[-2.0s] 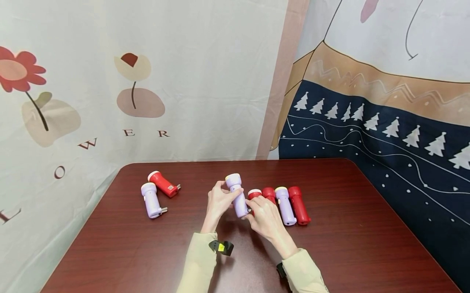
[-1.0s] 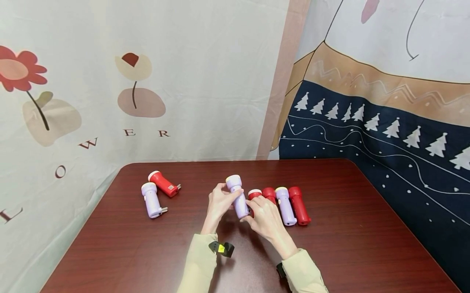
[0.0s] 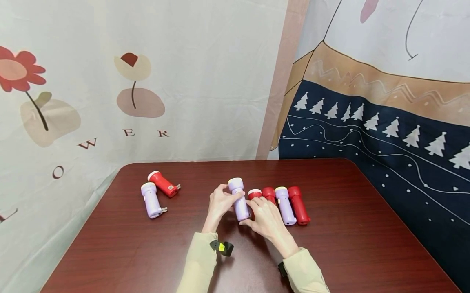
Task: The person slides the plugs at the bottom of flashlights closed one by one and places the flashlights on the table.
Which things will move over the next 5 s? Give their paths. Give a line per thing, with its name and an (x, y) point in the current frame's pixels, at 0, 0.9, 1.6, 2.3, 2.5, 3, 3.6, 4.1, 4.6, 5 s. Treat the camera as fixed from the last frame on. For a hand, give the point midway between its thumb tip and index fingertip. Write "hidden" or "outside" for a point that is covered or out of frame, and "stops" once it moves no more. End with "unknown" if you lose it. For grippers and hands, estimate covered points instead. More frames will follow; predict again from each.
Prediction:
lavender flashlight: (239, 199) (242, 209) stops
left hand: (230, 191) (235, 203) (237, 206) (237, 207) (234, 205) (219, 195) (160, 185) (141, 196) (143, 200) (143, 201)
right hand: (237, 213) (249, 219) stops

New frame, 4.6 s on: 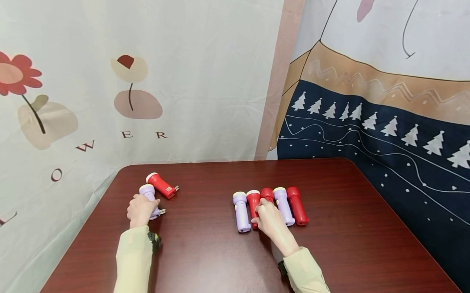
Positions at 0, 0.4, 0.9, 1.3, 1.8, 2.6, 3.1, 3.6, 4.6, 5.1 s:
lavender flashlight: (150, 202) (150, 202) (150, 203) (152, 201) (157, 199) (175, 196) (190, 192) (204, 193) (226, 198) (229, 199)
left hand: (141, 202) (142, 203) (142, 204) (144, 203) (149, 200) (168, 196) (182, 191) (196, 192) (219, 198) (223, 199)
right hand: (250, 220) (249, 220) (249, 220) (249, 221) (249, 220) (249, 220) (249, 219) (248, 214) (235, 213) (233, 214)

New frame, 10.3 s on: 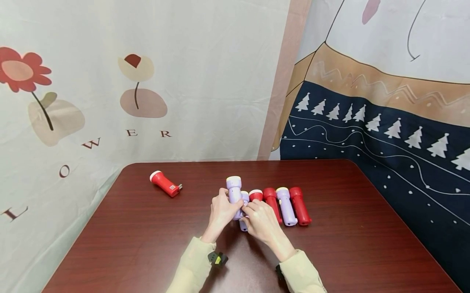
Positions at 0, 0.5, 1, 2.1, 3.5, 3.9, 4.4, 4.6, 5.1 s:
lavender flashlight: (236, 198) (236, 198) (236, 199) (237, 200) (229, 211) stops
left hand: (229, 198) (230, 198) (230, 198) (230, 200) (223, 209) (224, 210) (221, 208) (215, 201) (169, 178)
right hand: (235, 214) (235, 214) (235, 215) (234, 217) (239, 222) stops

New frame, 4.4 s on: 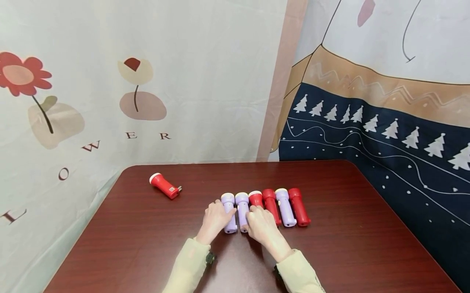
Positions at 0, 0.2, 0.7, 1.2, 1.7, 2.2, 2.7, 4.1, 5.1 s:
red flashlight with white rim: (164, 186) (164, 186) (164, 186) (165, 186) (164, 186) (164, 186) (167, 188) (201, 186) (225, 193)
left hand: (221, 210) (214, 202) (169, 180) (154, 183) (158, 185) (158, 186) (159, 186) (193, 186) (218, 192)
right hand: (239, 224) (239, 225) (240, 225) (240, 225) (240, 225) (239, 225) (239, 221) (242, 206) (235, 209)

